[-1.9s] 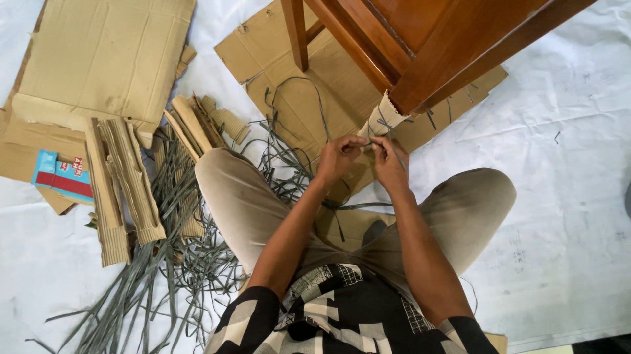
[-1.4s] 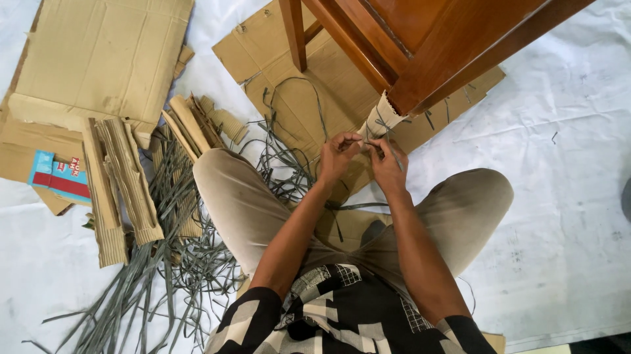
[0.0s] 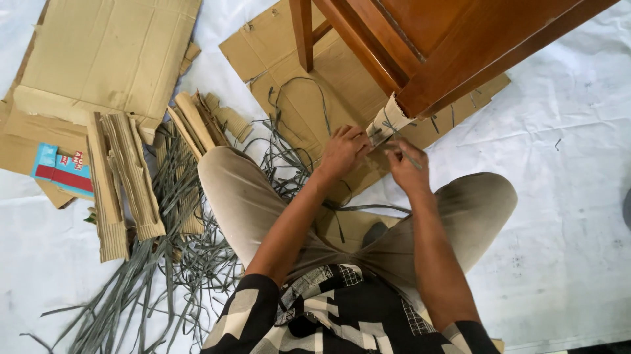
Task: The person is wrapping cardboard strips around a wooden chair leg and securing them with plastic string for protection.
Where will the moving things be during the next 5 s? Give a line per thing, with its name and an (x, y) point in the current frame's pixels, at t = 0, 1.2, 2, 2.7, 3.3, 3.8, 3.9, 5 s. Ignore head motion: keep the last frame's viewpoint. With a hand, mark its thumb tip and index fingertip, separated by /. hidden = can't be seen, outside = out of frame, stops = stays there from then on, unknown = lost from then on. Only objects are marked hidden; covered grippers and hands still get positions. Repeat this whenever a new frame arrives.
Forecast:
left hand: (370, 147)/(367, 146) (367, 149)/(370, 146) (372, 143)/(368, 140) (372, 134)/(369, 133) (377, 141)/(376, 137) (375, 140)/(374, 134) (371, 133)/(371, 130) (380, 141)/(375, 130)
right hand: (388, 153)/(388, 144) (387, 149)/(381, 138) (371, 146)/(369, 140) (380, 144)/(379, 140) (378, 143)/(379, 139) (380, 145)/(380, 139) (383, 145)/(383, 140) (380, 153)/(381, 155)

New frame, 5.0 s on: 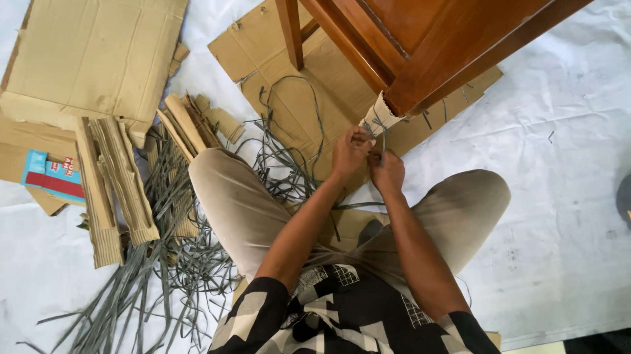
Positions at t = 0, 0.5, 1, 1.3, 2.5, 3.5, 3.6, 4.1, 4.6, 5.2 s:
grey plastic string piece: hidden hidden hidden hidden (292, 166) (292, 173) (293, 170) (316, 157) (331, 160) (323, 148)
left hand: (371, 143)/(366, 132) (369, 143)/(363, 138) (341, 163)/(338, 159) (327, 170)/(323, 167) (288, 166)/(288, 162) (288, 176)/(283, 171) (291, 173)/(285, 169) (313, 157)/(308, 156) (328, 156)/(327, 156) (300, 155)/(283, 155)
right hand: (371, 155)/(373, 157) (373, 158)/(373, 154) (365, 153)/(369, 152) (360, 158)/(364, 161) (345, 168)/(347, 169) (343, 168)/(343, 167) (345, 168)/(345, 167) (341, 168)/(342, 167) (336, 167)/(334, 158) (345, 158)/(345, 153)

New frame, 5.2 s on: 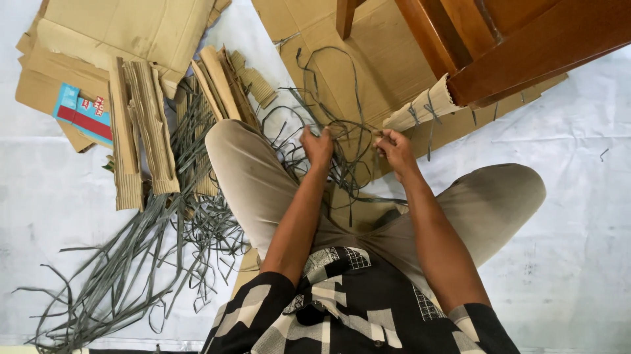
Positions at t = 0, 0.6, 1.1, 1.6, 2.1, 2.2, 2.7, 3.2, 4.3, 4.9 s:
grey plastic string piece: (353, 125) (375, 138) (374, 148) (380, 145) (438, 115) (433, 118) (419, 127) (410, 130) (387, 138) (387, 143)
left hand: (327, 130)/(310, 127) (376, 143)/(378, 137) (367, 144)/(363, 146) (366, 137)/(364, 143) (384, 111)/(386, 99) (391, 106)/(407, 84) (389, 106)/(398, 100) (376, 125)/(376, 130) (389, 143)/(385, 142) (387, 144)/(383, 146)
right hand: (376, 139)/(377, 134) (382, 137)/(379, 130) (384, 152)/(379, 137) (396, 149)/(398, 151) (449, 113)/(447, 116) (434, 114)/(430, 110) (417, 113)/(417, 119) (410, 131)/(412, 131) (389, 135)/(391, 136) (386, 157)/(387, 160)

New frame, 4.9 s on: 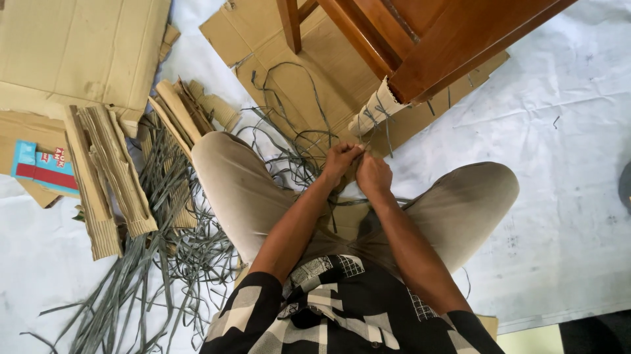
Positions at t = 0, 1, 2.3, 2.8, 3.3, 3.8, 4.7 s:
left hand: (362, 148)/(359, 150) (359, 156)/(361, 151) (357, 137)/(354, 144) (360, 136)/(360, 139) (352, 146)/(353, 144) (345, 138)/(343, 138) (344, 149)/(348, 147)
right hand: (363, 161)/(365, 163) (362, 145)/(366, 144) (362, 146)/(363, 146) (363, 147)/(364, 146) (371, 152)/(371, 148) (394, 141)/(393, 140) (378, 152)/(377, 142)

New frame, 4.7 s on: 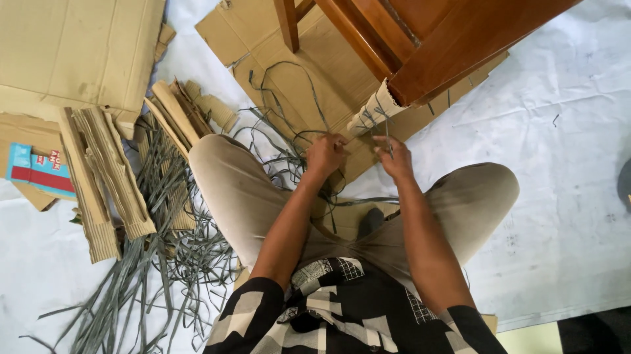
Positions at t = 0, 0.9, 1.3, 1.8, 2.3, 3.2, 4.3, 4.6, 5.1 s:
grey plastic string piece: (357, 136) (366, 136) (370, 132) (368, 131) (365, 130) (368, 127) (364, 130) stops
left hand: (340, 148)/(344, 145) (362, 134)/(361, 133) (369, 131)/(367, 129) (369, 130)/(366, 134) (364, 137)/(364, 126) (361, 117)/(361, 120) (359, 136)/(359, 135) (357, 152)/(356, 145) (345, 171)/(343, 166)
right hand: (375, 150)/(373, 140) (367, 142)/(366, 139) (370, 141)/(372, 141) (366, 135)/(368, 135) (366, 141)/(366, 137) (379, 144)/(381, 147) (375, 152)/(376, 150) (371, 150)/(372, 148) (367, 141)/(374, 142)

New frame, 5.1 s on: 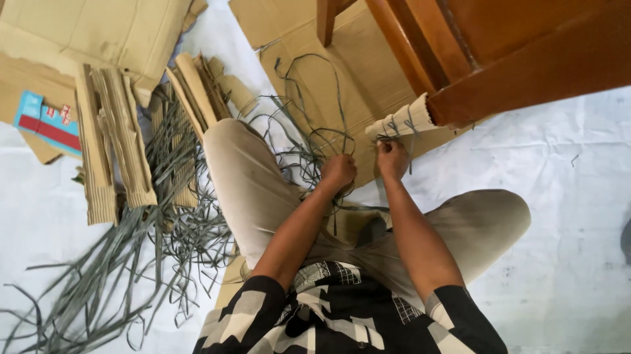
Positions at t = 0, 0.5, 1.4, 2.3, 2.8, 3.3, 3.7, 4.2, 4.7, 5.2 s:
grey plastic string piece: hidden hidden (312, 152) (339, 141) (356, 155) (376, 162) (394, 161) (390, 155) (399, 158) (395, 167)
left hand: (354, 169)/(352, 163) (350, 171)/(348, 172) (315, 153)/(310, 153) (340, 145)/(338, 140) (362, 165)/(361, 164) (368, 170)/(366, 177) (367, 170)/(366, 176) (360, 137)/(362, 129) (377, 141)/(391, 119) (371, 135)/(375, 132)
right hand: (379, 142)/(386, 144) (373, 147)/(380, 147) (360, 167)/(364, 167) (353, 152)/(355, 151) (355, 150)/(357, 148) (393, 137)/(394, 141) (430, 141)/(427, 150) (415, 143)/(416, 150) (416, 151)/(414, 151) (411, 152)/(413, 152)

